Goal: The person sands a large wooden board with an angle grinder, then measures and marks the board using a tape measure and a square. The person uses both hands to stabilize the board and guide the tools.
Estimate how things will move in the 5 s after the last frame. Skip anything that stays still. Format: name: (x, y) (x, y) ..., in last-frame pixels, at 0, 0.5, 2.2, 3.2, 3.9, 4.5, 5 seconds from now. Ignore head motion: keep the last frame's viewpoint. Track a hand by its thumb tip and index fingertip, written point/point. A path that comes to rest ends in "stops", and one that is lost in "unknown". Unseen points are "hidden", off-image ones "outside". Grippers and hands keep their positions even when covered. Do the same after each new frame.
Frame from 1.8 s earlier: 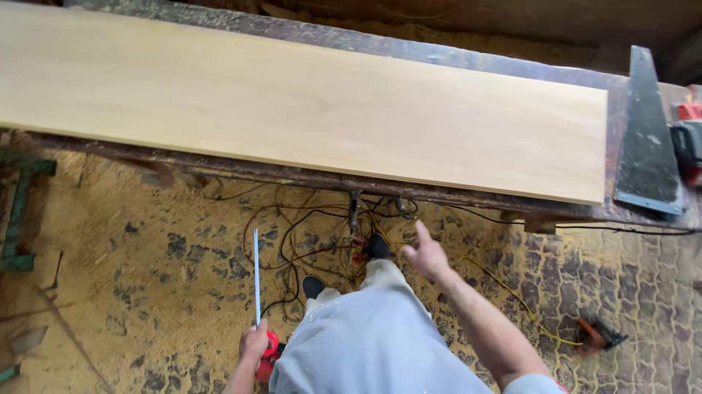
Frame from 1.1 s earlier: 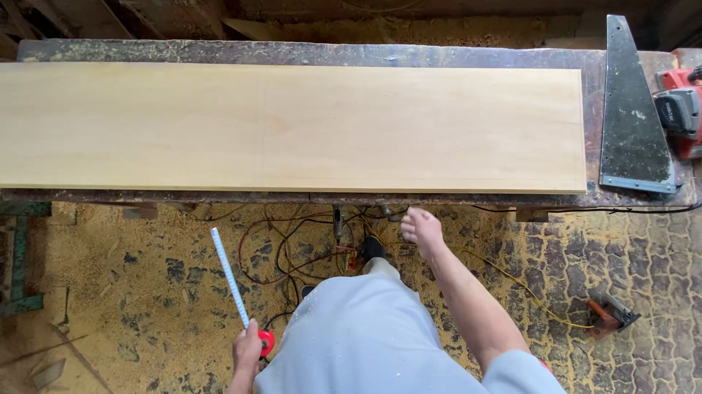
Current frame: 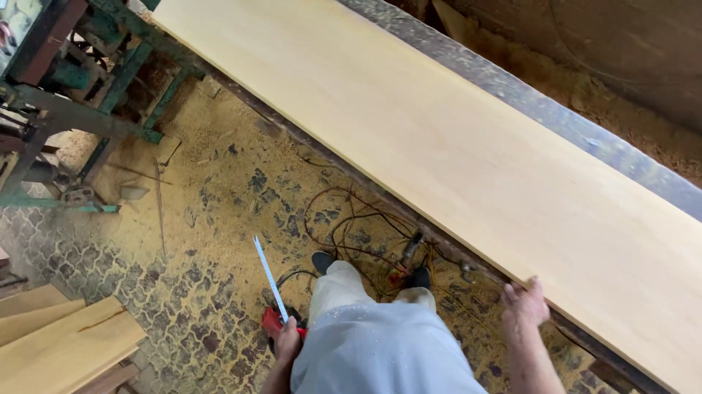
red tape measure: (301, 335) (251, 307) (105, 97) hidden hidden (50, 30) (61, 20)
blue pencil: hidden hidden outside outside (48, 104) (139, 101) (150, 112)
left hand: (293, 313)/(295, 319) (241, 287)/(249, 295) (107, 78)/(114, 89) outside (1, 50)/(5, 50) (47, 11)/(105, 29) (75, 16)/(96, 32)
right hand: (534, 278)/(528, 283) (427, 222)/(422, 229) (232, 123)/(241, 130) (134, 84)/(148, 88) (9, 55)/(25, 61) (62, 28)/(74, 24) (99, 29)/(106, 27)

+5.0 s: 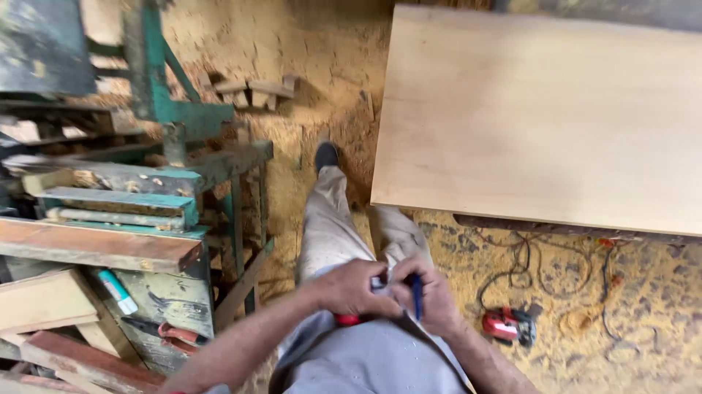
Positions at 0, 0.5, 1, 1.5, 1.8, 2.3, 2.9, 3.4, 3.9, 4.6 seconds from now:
red tape measure: (349, 317) (313, 220) (320, 208) (333, 210) stops
blue pencil: (417, 295) (413, 263) (409, 275) (445, 272) (446, 270) (435, 348) (423, 338) (513, 257) (515, 233) (443, 274)
left hand: (396, 315)/(381, 291) (353, 209)/(338, 223) (362, 201)/(343, 216) (372, 199)/(359, 209) stops
right hand: (392, 289)/(397, 280) (389, 201)/(400, 187) (388, 198)/(394, 183) (425, 200)/(427, 190) (423, 199)/(429, 189) (402, 284)/(384, 264) (381, 269)/(387, 253) (461, 188)/(462, 192) (470, 177)/(473, 177) (399, 195)/(398, 187)

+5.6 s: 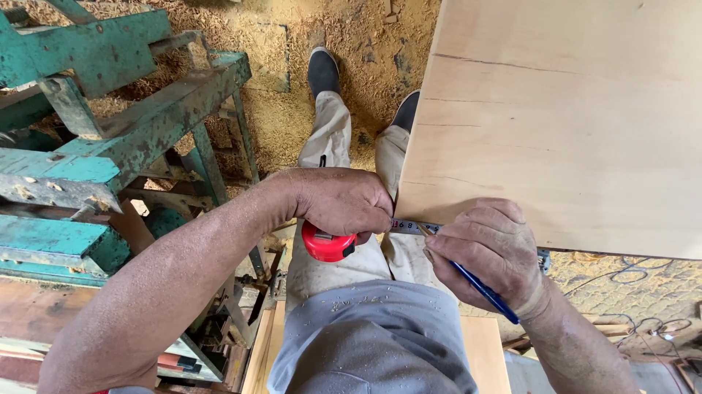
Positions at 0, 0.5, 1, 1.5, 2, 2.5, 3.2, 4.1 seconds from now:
red tape measure: (329, 243) (329, 243) (330, 244) (308, 287) hidden hidden hidden hidden
blue pencil: (474, 280) (468, 277) (469, 277) (575, 349) (498, 375) (496, 370) (494, 366) outside
left hand: (383, 231)/(368, 241) (381, 230)/(368, 239) (380, 229)/(369, 238) (354, 264)/(329, 276) (346, 372)/(316, 344) (86, 364)/(87, 366) (453, 291)/(476, 267) outside
right hand: (435, 246)/(437, 245) (432, 246)/(432, 242) (431, 242)/(434, 240) (513, 296)/(528, 301) (456, 365)/(453, 354) (460, 313)/(462, 292) (498, 379)/(501, 370) outside

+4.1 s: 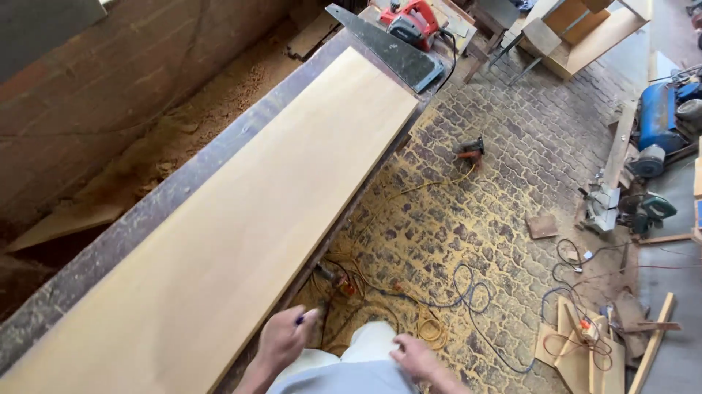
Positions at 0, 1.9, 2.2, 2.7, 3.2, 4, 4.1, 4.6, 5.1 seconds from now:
blue pencil: (301, 318) (394, 369) outside hidden hidden outside outside outside outside
large black triangular square: (397, 53) (318, 124) (266, 292) outside outside outside outside outside outside
left hand: (309, 313)/(301, 331) (390, 359)/(398, 364) outside outside outside outside outside outside outside
right hand: (389, 358)/(391, 348) (376, 139)/(369, 147) (322, 263)/(316, 269) outside outside outside outside outside outside

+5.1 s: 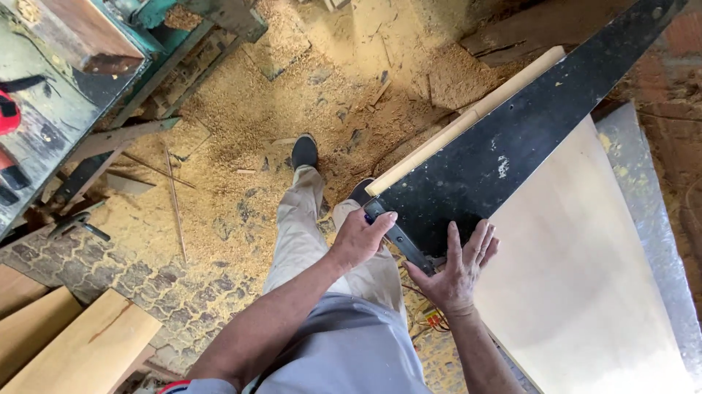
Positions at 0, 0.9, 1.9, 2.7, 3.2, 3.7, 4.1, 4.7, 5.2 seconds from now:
blue pencil: (367, 217) (371, 217) (373, 216) (370, 214) (369, 215) (375, 211) (367, 215) (300, 152) (305, 163)
left hand: (393, 215)/(389, 226) (397, 221)/(392, 228) (402, 223)/(394, 234) (398, 218)/(393, 227) (397, 218)/(392, 228) (401, 217)/(391, 232) (392, 226)/(371, 238) (327, 153)/(319, 171) (388, 209)/(368, 230)
right hand: (408, 264)/(452, 223) (406, 259)/(448, 222) (411, 260)/(448, 224) (406, 260)/(443, 222) (405, 260)/(442, 223) (404, 254)/(451, 215) (398, 256)/(453, 209) (395, 253)/(457, 206) (398, 254)/(460, 208)

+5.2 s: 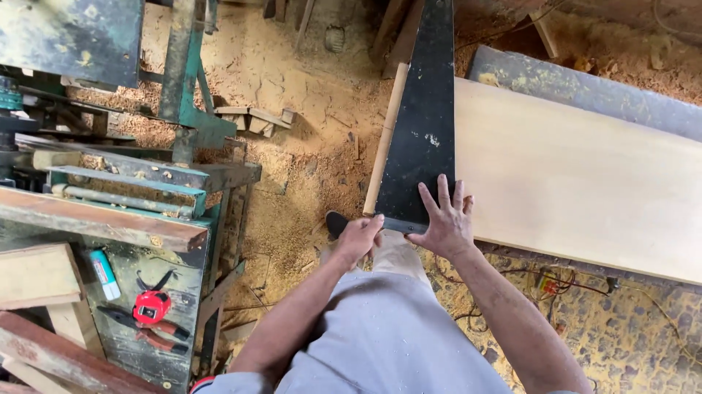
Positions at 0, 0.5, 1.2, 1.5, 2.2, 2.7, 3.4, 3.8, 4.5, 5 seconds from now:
blue pencil: (317, 226) (325, 231) (328, 193) (353, 153) (406, 70) (410, 67) hidden hidden hidden hidden
left hand: (380, 217)/(380, 238) (342, 231)/(342, 239) (340, 183)/(345, 206) (368, 118)/(364, 131) (402, 77)/(396, 87) (410, 68)/(401, 82) (374, 185)/(373, 190) (356, 232)/(355, 235) (366, 232)/(367, 231) (329, 279)/(331, 287)
right hand: (411, 241)/(422, 185) (409, 239)/(420, 185) (408, 240)/(421, 184) (408, 236)/(414, 180) (413, 234)/(407, 183) (412, 235)/(408, 183) (413, 237)/(407, 183) (408, 237)/(405, 184) (410, 236)/(405, 183) (424, 243)/(428, 226)

